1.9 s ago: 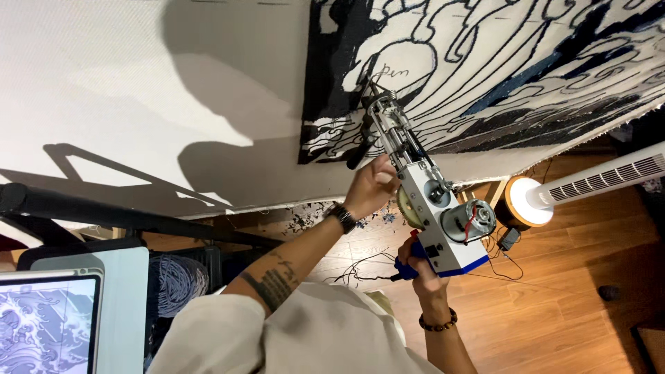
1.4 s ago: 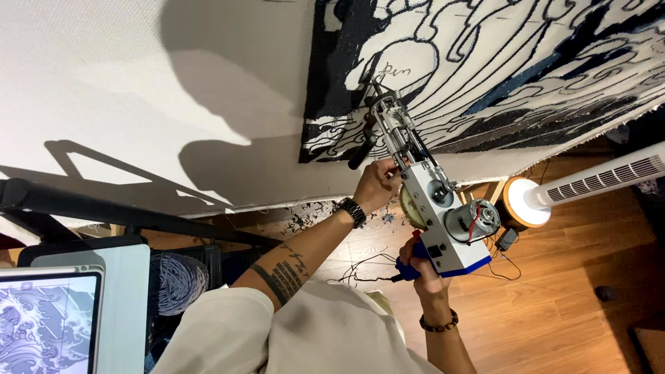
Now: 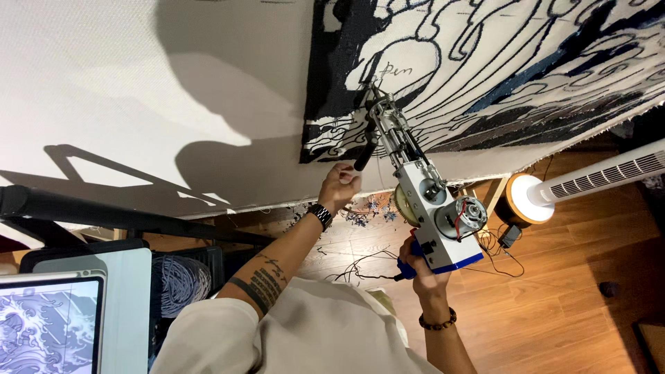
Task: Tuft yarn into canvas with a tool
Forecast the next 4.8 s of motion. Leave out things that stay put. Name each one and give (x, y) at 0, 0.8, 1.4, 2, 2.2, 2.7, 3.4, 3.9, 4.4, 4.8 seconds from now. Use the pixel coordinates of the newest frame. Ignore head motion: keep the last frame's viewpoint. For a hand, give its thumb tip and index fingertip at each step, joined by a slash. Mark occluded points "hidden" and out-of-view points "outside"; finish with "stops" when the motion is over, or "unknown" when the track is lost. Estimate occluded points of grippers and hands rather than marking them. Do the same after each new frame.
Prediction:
white and blue tufting gun: (420, 187) (410, 184) (399, 179) (389, 167) (386, 159) (384, 150) (391, 145) (395, 136) (408, 152) (430, 182)
left hand: (352, 167)/(347, 164) (364, 162)/(354, 157) (357, 156)/(350, 151) (331, 123)/(315, 124) (329, 113)/(310, 115) (326, 99)/(305, 98) (328, 89)/(307, 92) (328, 83)/(307, 85) (337, 101)/(317, 105) (349, 95)/(343, 94)
right hand: (405, 254)/(409, 245) (396, 249)/(400, 254) (384, 234)/(393, 235) (367, 220)/(378, 215) (361, 213)/(374, 205) (356, 203)/(371, 197) (370, 195)/(376, 199) (375, 189)/(379, 193) (386, 209)/(384, 221) (407, 239)/(410, 252)

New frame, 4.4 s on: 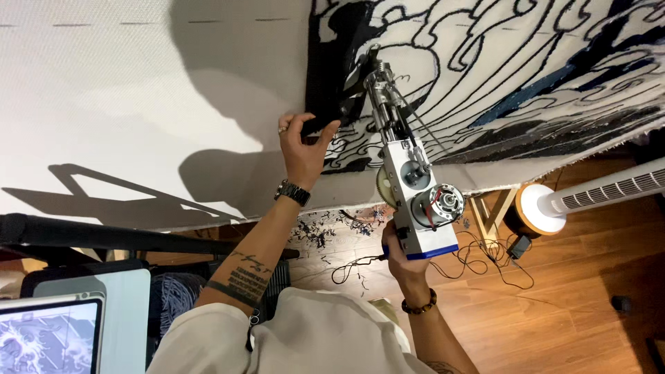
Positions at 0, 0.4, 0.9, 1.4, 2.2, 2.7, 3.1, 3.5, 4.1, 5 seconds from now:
white and blue tufting gun: (407, 171) (430, 204) (438, 210) stops
left hand: (334, 120)/(315, 123) (346, 114)/(341, 113) (379, 90)/(381, 83) (374, 87)/(378, 68) (382, 105)/(384, 102) (392, 51)/(368, 51) (386, 46)/(362, 51) (367, 94)/(360, 99) (410, 159)/(411, 173) (411, 191)/(410, 195)
right hand: (386, 230)/(384, 242) (407, 262)/(409, 276) (432, 277)/(427, 260) (437, 280)/(437, 259) (441, 282)/(427, 272) (433, 285)/(419, 271) (433, 285)/(428, 268) (436, 277)/(437, 273) (425, 286)/(427, 275) (429, 284)/(429, 268)

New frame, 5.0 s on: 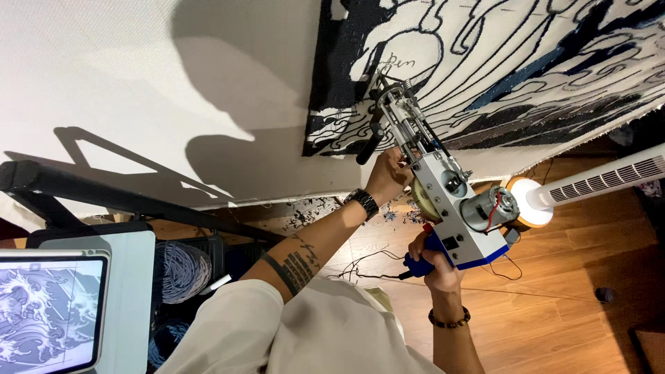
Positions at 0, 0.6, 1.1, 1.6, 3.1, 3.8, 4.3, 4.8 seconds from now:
white and blue tufting gun: (436, 184) (435, 183) (414, 176) (407, 180) (396, 174) (390, 151) (394, 129) (390, 135)
left hand: (408, 168)/(407, 172) (410, 169)/(408, 166) (370, 149)/(368, 144) (359, 146)/(356, 144) (362, 137)/(356, 140) (334, 108)/(322, 110) (334, 88)/(314, 86) (334, 89)/(316, 86)
right hand: (423, 250)/(424, 236) (421, 251)/(422, 229) (399, 243)/(399, 240) (392, 240)/(393, 244) (374, 231)/(384, 225) (371, 206)/(382, 200) (374, 179)/(377, 160) (376, 190)/(381, 186)

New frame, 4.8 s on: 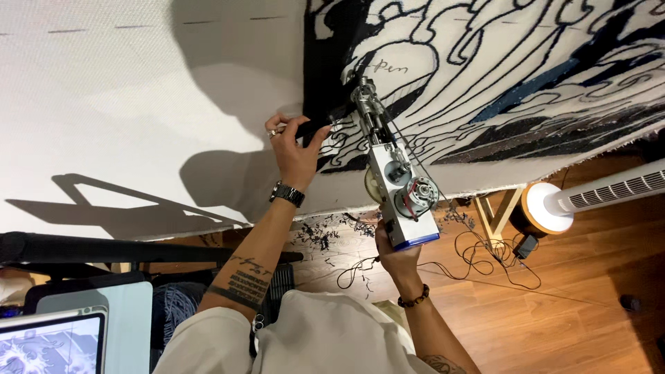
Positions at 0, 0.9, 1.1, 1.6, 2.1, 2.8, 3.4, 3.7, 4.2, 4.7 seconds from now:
white and blue tufting gun: (390, 170) (401, 166) (403, 163) (410, 159) (436, 195) (454, 215) (447, 217) (440, 210) stops
left hand: (328, 125)/(309, 123) (329, 117)/(310, 116) (331, 113)/(311, 114) (335, 109)/(313, 108) (341, 141)/(337, 144) (377, 90)/(378, 85) (372, 180)/(375, 176) (415, 186)/(400, 171) (416, 200)/(423, 211) (411, 206)/(417, 212)
right hand: (378, 226)/(382, 223) (383, 225)/(382, 235) (388, 224)/(385, 233) (391, 221)/(388, 225) (415, 258)/(416, 271) (437, 285)/(439, 268) (429, 288)/(429, 293) (427, 291)/(431, 294) (429, 289)/(432, 285) (426, 290)/(428, 287)

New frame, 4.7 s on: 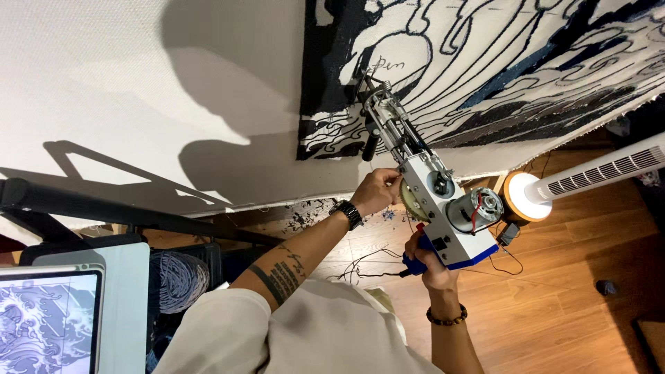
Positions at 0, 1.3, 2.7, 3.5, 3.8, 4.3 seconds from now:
white and blue tufting gun: (425, 182) (406, 177) (389, 186) (377, 168) (373, 160) (373, 150)
left hand: (401, 179)/(406, 186) (365, 155)/(359, 150) (343, 153)/(330, 155) (320, 130)/(303, 125) (312, 113)/(291, 108) (308, 103)/(287, 97)
right hand: (414, 251)/(416, 249) (396, 240)/(397, 252) (374, 240)/(383, 239) (352, 227)/(373, 214) (352, 219)/(372, 202) (355, 206)/(360, 207)

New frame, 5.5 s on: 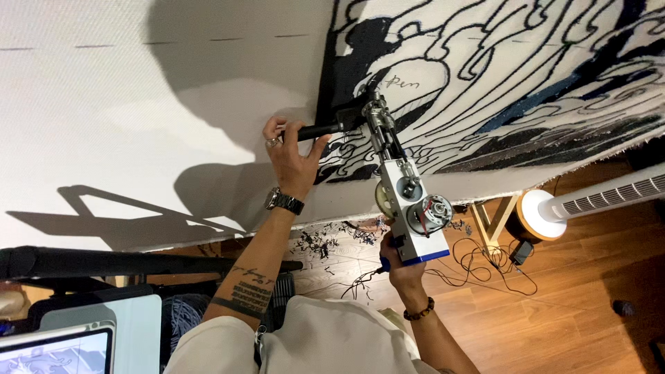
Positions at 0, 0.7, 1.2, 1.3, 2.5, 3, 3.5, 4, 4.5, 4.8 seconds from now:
white and blue tufting gun: (402, 185) (409, 181) (415, 177) (416, 175) (449, 217) (460, 223) (463, 224) (458, 222) stops
left hand: (328, 135)/(306, 129) (331, 130)/(309, 125) (334, 124)/(311, 119) (334, 123)/(311, 118) (387, 110)/(382, 105) (386, 100)/(376, 104) (409, 195)/(411, 187) (420, 186)/(406, 193) (420, 188)/(409, 198) (420, 200)/(426, 202)
right hand: (383, 241)/(385, 243) (384, 237)/(387, 238) (391, 239)/(393, 245) (391, 240)/(394, 244) (449, 290)/(448, 266) (444, 296)/(448, 277) (448, 298)/(449, 286) stops

